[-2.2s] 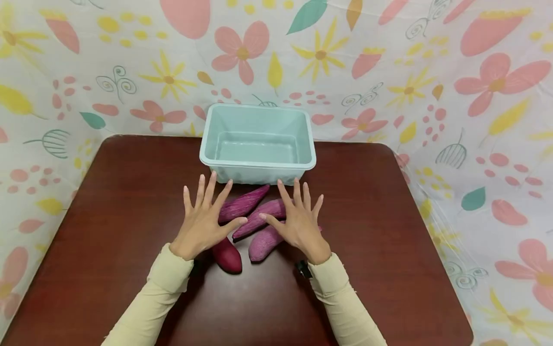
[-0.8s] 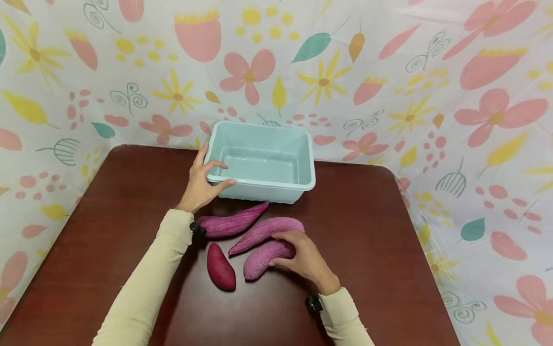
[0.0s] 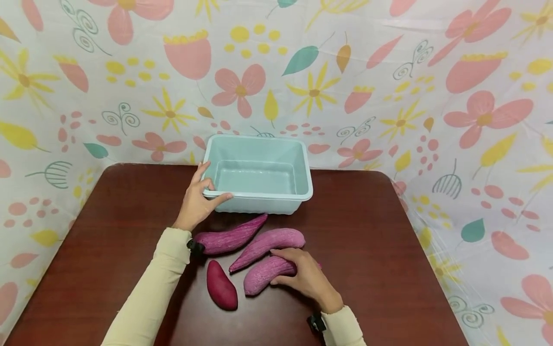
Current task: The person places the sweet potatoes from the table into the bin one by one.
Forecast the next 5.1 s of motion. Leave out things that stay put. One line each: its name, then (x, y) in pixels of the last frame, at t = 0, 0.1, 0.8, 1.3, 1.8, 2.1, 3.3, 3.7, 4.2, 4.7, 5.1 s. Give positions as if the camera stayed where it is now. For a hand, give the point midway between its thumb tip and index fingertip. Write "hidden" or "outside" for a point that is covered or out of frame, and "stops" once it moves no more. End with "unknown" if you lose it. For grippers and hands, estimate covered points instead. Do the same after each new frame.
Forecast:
thick light purple sweet potato: (270, 271) (270, 271) (269, 269) (270, 267) (266, 261) (266, 254) (267, 248) (267, 247) (266, 245) (266, 243) (266, 233)
right hand: (279, 266) (279, 265) (278, 266) (281, 265) (277, 260) (278, 254) (279, 247) (277, 245) (277, 243) (278, 240) (280, 232)

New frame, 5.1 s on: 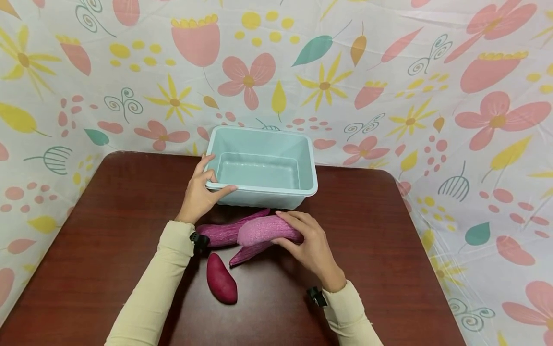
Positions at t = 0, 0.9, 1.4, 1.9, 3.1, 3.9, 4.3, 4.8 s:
thick light purple sweet potato: (270, 229) (273, 213) (271, 210) (267, 205) (264, 191) (259, 179) (259, 176) (255, 169)
right hand: (284, 228) (288, 214) (286, 209) (282, 203) (281, 188) (275, 178) (275, 174) (271, 168)

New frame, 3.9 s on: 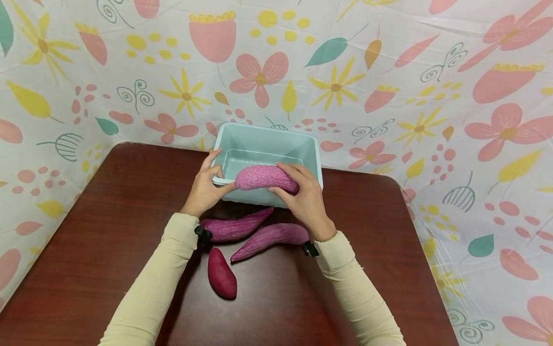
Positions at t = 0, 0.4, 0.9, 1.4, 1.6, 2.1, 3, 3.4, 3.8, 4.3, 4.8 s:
thick light purple sweet potato: (268, 177) (268, 173) (265, 167) (264, 159) (263, 157) (258, 149) (257, 144) (257, 144) (262, 168) stops
right hand: (282, 177) (282, 173) (279, 166) (278, 159) (277, 157) (272, 149) (271, 144) (271, 144) (273, 141) (278, 145) (280, 148)

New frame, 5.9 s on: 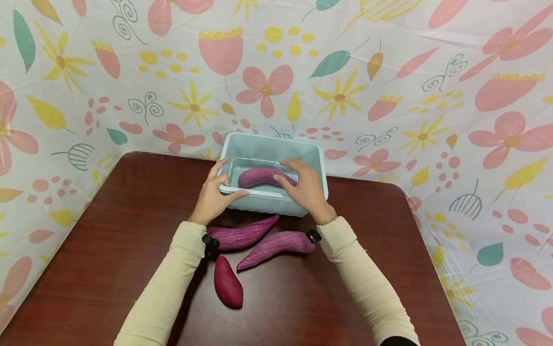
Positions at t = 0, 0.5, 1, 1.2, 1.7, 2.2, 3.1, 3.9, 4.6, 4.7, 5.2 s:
right hand: (285, 170) (289, 179) (292, 191) (291, 196) (292, 207) (290, 223) (291, 236) stops

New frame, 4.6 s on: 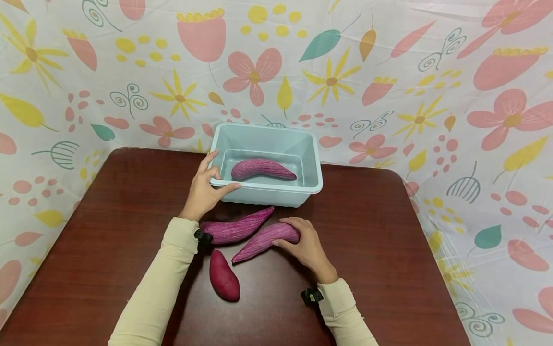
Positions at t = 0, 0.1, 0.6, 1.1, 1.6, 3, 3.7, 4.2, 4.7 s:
long tapered light purple sweet potato: (269, 236) (269, 236) (268, 236) (268, 236) (270, 236) (271, 227) (273, 223) (274, 220) (275, 215)
right hand: (286, 231) (286, 232) (286, 232) (286, 232) (289, 232) (290, 225) (292, 221) (294, 217) (294, 213)

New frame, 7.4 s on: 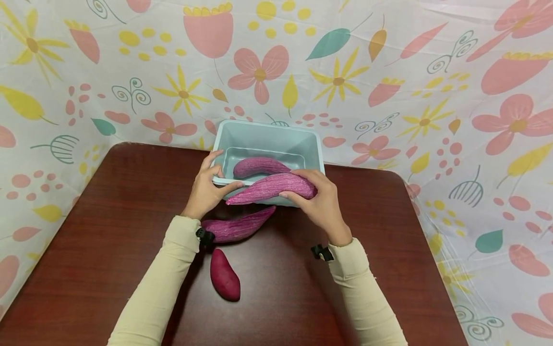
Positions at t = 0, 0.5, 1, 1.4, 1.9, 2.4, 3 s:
long tapered light purple sweet potato: (273, 185) (277, 175) (276, 166) (273, 162) (268, 178) stops
right hand: (296, 184) (301, 173) (299, 165) (296, 158) (295, 153) (296, 154) (290, 175)

